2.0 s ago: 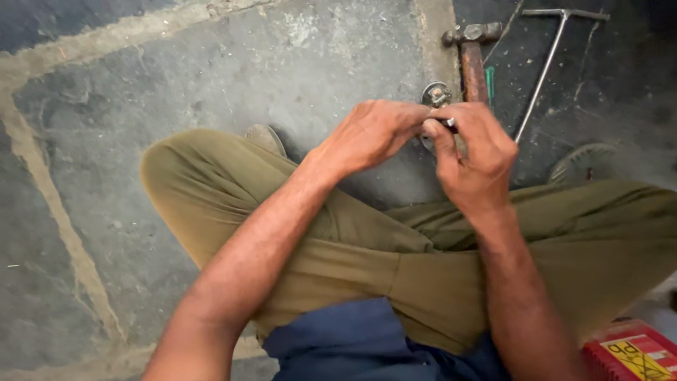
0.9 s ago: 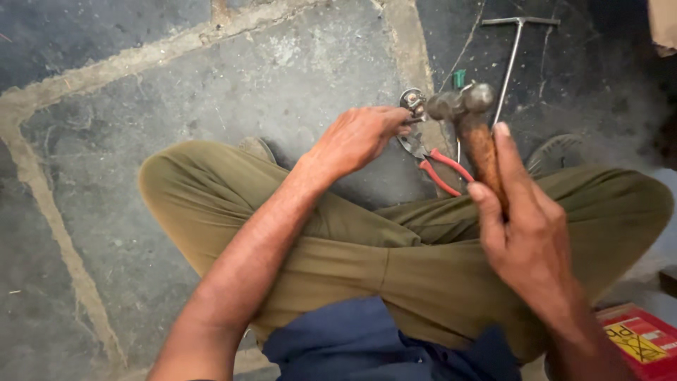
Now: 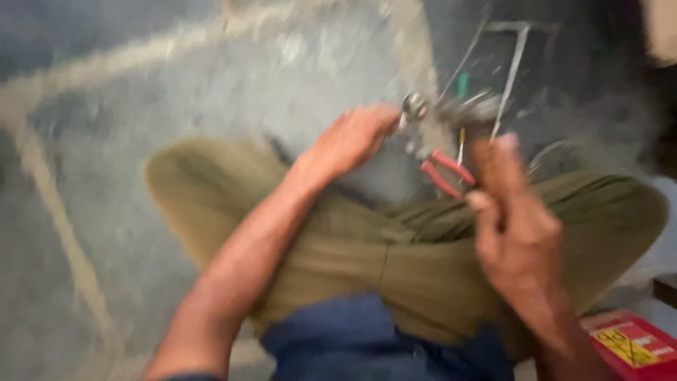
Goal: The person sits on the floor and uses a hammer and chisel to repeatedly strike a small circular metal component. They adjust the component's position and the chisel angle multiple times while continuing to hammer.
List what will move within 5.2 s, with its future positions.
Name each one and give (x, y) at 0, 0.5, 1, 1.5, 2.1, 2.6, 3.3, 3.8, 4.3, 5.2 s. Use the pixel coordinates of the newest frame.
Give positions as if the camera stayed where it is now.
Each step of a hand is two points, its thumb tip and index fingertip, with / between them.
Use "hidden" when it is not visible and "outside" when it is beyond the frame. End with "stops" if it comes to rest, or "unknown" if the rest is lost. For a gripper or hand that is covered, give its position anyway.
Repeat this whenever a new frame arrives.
wooden-handled ball-peen hammer: (481, 153) (481, 134) (469, 135) (538, 98) (532, 81) (585, 127) (516, 129) (585, 176) (532, 138) (465, 54)
thin steel chisel: (381, 94) (365, 79) (383, 82) (408, 93) (401, 89) (404, 119) (409, 127) (407, 125) (408, 125) (383, 122)
left hand: (386, 116)/(392, 112) (378, 100)/(380, 86) (388, 105)/(390, 91) (392, 110)/(387, 107) (388, 114)/(384, 111) (390, 133)/(386, 126) (389, 136)/(389, 130) (388, 134)/(389, 128) (389, 132)/(387, 127) (389, 129)/(389, 99)
right hand: (473, 182)/(503, 136) (472, 172)/(498, 127) (462, 173)/(485, 130) (520, 148)/(557, 85) (526, 139)/(563, 78) (513, 169)/(548, 113) (511, 169)/(555, 123) (518, 187)/(553, 137) (470, 180)/(491, 133) (460, 85)/(482, 54)

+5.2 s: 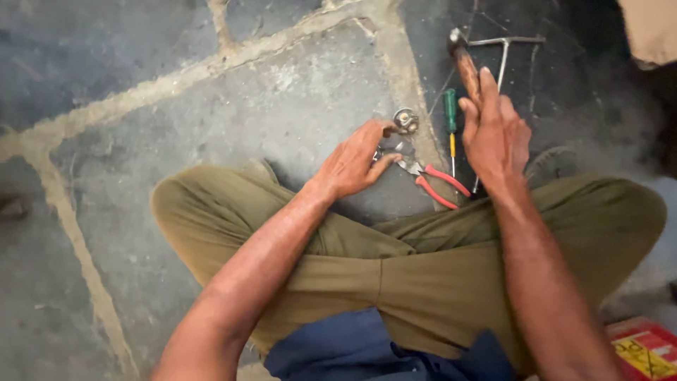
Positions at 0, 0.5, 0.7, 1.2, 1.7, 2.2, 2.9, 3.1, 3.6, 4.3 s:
wooden-handled ball-peen hammer: (469, 76) (428, 104) (428, 104) (428, 104) (433, 109) (567, 134) (523, 133) (628, 140) (456, 152) (421, 118)
thin steel chisel: (389, 149) (393, 149) (394, 147) (397, 137) (416, 134) (416, 139) (415, 142) (414, 142) hidden hidden
left hand: (396, 156)/(393, 126) (386, 178)/(375, 128) (392, 176)/(384, 131) (401, 155)/(398, 122) (409, 146)/(398, 143) (409, 150)/(401, 146) (407, 153)/(402, 148) (407, 153)/(401, 148) (407, 153)/(399, 150) (388, 158)/(381, 125)
right hand: (465, 106)/(486, 74) (389, 154)/(401, 117) (384, 128)/(388, 121) (398, 125)/(401, 119) (436, 135)/(453, 113) (568, 166)/(563, 142) (521, 173)/(541, 120) (520, 182)/(535, 140) (482, 183)/(487, 142) (400, 168)/(385, 136)

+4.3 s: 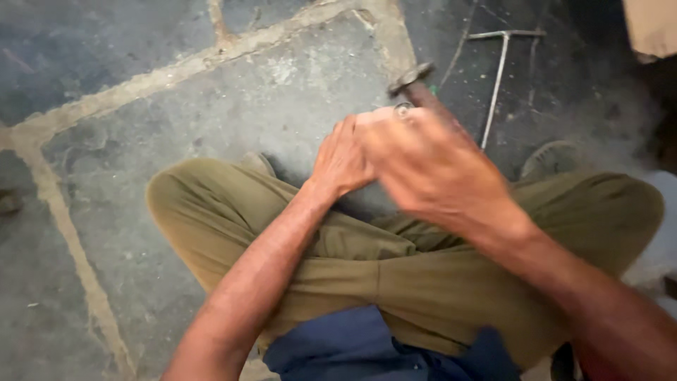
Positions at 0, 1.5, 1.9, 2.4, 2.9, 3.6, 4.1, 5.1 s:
thin steel chisel: hidden (386, 150) (394, 143) (400, 150) (396, 146) (423, 156) (382, 108) (379, 121)
left hand: (385, 153)/(377, 119) (382, 162)/(372, 127) (380, 165)/(368, 128) (383, 163)/(373, 125) (383, 162)/(382, 122) (384, 171)/(379, 110) (387, 133)/(393, 118) (389, 137)/(373, 134)
right hand: (397, 162)/(383, 130) (406, 159)/(408, 155) (407, 153)/(409, 153) (411, 162)/(420, 166) (400, 145)/(409, 144) (427, 157)/(430, 148) (445, 130)/(454, 114) (402, 149)/(411, 117)

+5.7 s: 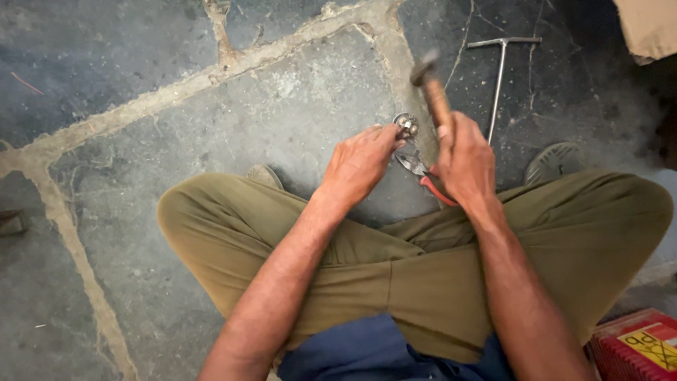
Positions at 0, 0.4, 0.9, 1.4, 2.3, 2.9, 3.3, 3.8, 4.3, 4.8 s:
wooden-handled ball-peen hammer: (438, 104) (521, 173) (462, 189) (471, 189) (463, 190) (453, 87) (461, 112) stops
thin steel chisel: (402, 132) (412, 147) (402, 147) (403, 145) (405, 145) (404, 146) (401, 145) (396, 144) (409, 148) (400, 131)
left hand: (401, 144)/(394, 139) (395, 152)/(400, 141) (390, 148)/(393, 143) (392, 151)/(389, 145) (389, 151)/(389, 145) (385, 161)/(386, 120) (385, 161)/(383, 127) (387, 163)/(379, 122) (388, 160)/(386, 121) (394, 132)/(404, 116)
right hand: (445, 133)/(455, 117) (499, 209)/(536, 164) (455, 227)/(481, 174) (464, 232)/(497, 179) (463, 231)/(490, 186) (456, 109)/(472, 76) (403, 161)/(409, 165) (421, 164)/(407, 144) (424, 179)/(425, 160) (418, 144)/(432, 110)

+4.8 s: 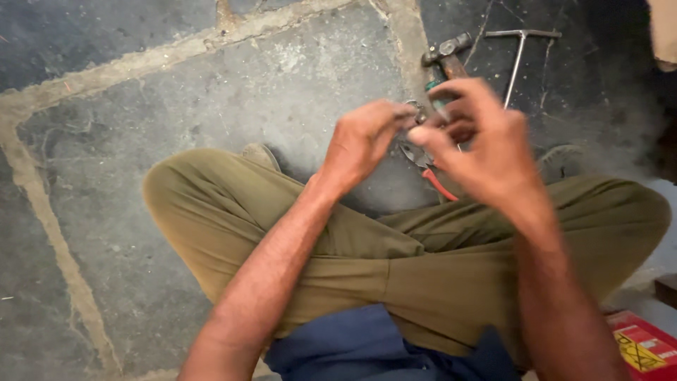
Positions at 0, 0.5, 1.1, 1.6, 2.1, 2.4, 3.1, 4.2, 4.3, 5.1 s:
wooden-handled ball-peen hammer: (455, 72) (467, 98) (510, 84) (481, 163) (454, 166) (537, 174) (476, 154) (456, 161) (472, 159) (480, 170)
thin steel chisel: (407, 122) (380, 92) (402, 113) (406, 124) hidden hidden hidden hidden hidden hidden
left hand: (401, 122)/(413, 106) (397, 117)/(400, 96) (405, 130)/(399, 124) (402, 133)/(400, 124) (397, 130)/(400, 117) (402, 133)/(398, 125) (403, 129)/(403, 117) (402, 134)/(399, 127) (398, 129)/(401, 121) (389, 130)/(402, 120)
right hand: (427, 137)/(444, 102) (459, 132)/(485, 108) (497, 111)/(501, 106) (483, 214)/(516, 148) (469, 219)/(486, 159) (521, 224)/(580, 168) (480, 203)/(510, 144) (471, 215)/(492, 154) (484, 218)/(513, 156) (478, 214)/(510, 146)

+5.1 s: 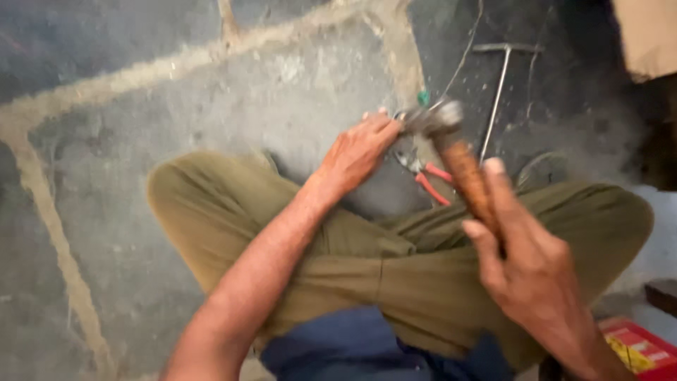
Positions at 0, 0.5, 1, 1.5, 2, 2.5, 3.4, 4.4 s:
wooden-handled ball-peen hammer: (463, 169) (464, 161) (452, 98) (439, 101) stops
thin steel chisel: hidden hidden (394, 102) (459, 132) (452, 133) (452, 133) (449, 133) (430, 148)
round silver metal housing: hidden hidden (381, 130) (381, 135) (368, 137) (367, 147) (365, 135) (373, 140)
left hand: (384, 138)/(397, 129) (389, 147)/(407, 134) (379, 117)/(381, 107) (390, 160)/(379, 130) (356, 129)/(356, 113) (369, 154)/(357, 130) (368, 107)/(375, 130) (364, 162)/(372, 114)
right hand: (466, 216)/(494, 150) (464, 205)/(491, 161) (447, 131)/(467, 101) (476, 119)/(457, 128) (464, 119)/(446, 129) (462, 118)/(445, 126) (459, 120)/(441, 126) (425, 146)/(422, 136)

